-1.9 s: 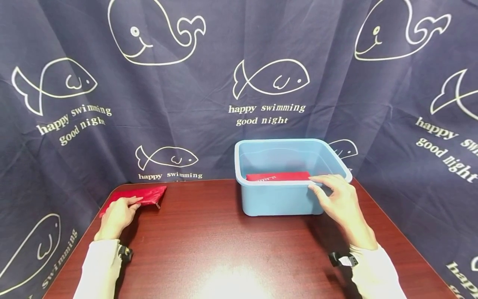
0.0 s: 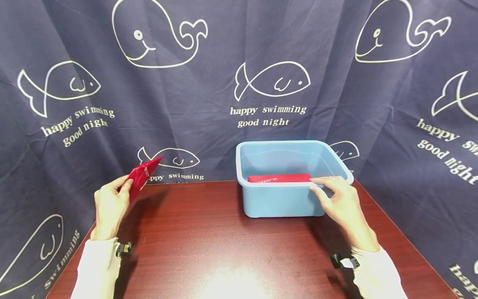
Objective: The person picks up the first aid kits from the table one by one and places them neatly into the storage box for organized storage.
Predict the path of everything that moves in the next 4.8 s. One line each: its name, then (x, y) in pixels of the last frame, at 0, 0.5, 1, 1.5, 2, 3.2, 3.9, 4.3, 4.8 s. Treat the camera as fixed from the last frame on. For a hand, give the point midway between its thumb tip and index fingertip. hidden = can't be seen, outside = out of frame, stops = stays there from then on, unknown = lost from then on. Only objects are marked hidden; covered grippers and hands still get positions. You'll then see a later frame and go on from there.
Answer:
red zippered first aid pouch: (141, 175) (142, 171) (144, 167) (148, 166) (152, 165) (186, 154) (201, 147) (216, 144) (239, 142)
left hand: (132, 176) (133, 172) (134, 168) (137, 166) (142, 165) (179, 154) (195, 147) (213, 143) (236, 140)

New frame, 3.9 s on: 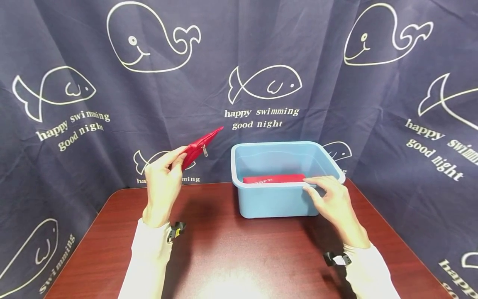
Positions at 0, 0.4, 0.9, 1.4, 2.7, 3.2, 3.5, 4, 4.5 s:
red zippered first aid pouch: (196, 149) (210, 146) (232, 143) (252, 144) (283, 148) (281, 147) (280, 148) (276, 149) (273, 154)
left hand: (189, 149) (207, 145) (230, 142) (250, 142) (288, 145) (288, 142) (288, 141) (284, 143) (282, 149)

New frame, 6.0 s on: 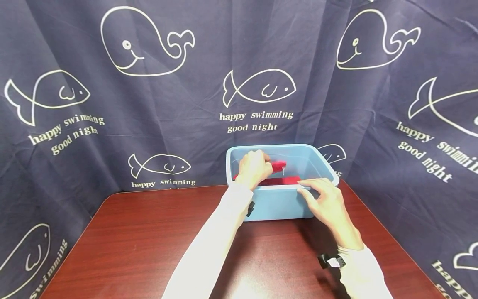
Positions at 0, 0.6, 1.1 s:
red zippered first aid pouch: (264, 170) (269, 181) (269, 181)
left hand: (272, 165) (271, 164) (266, 158)

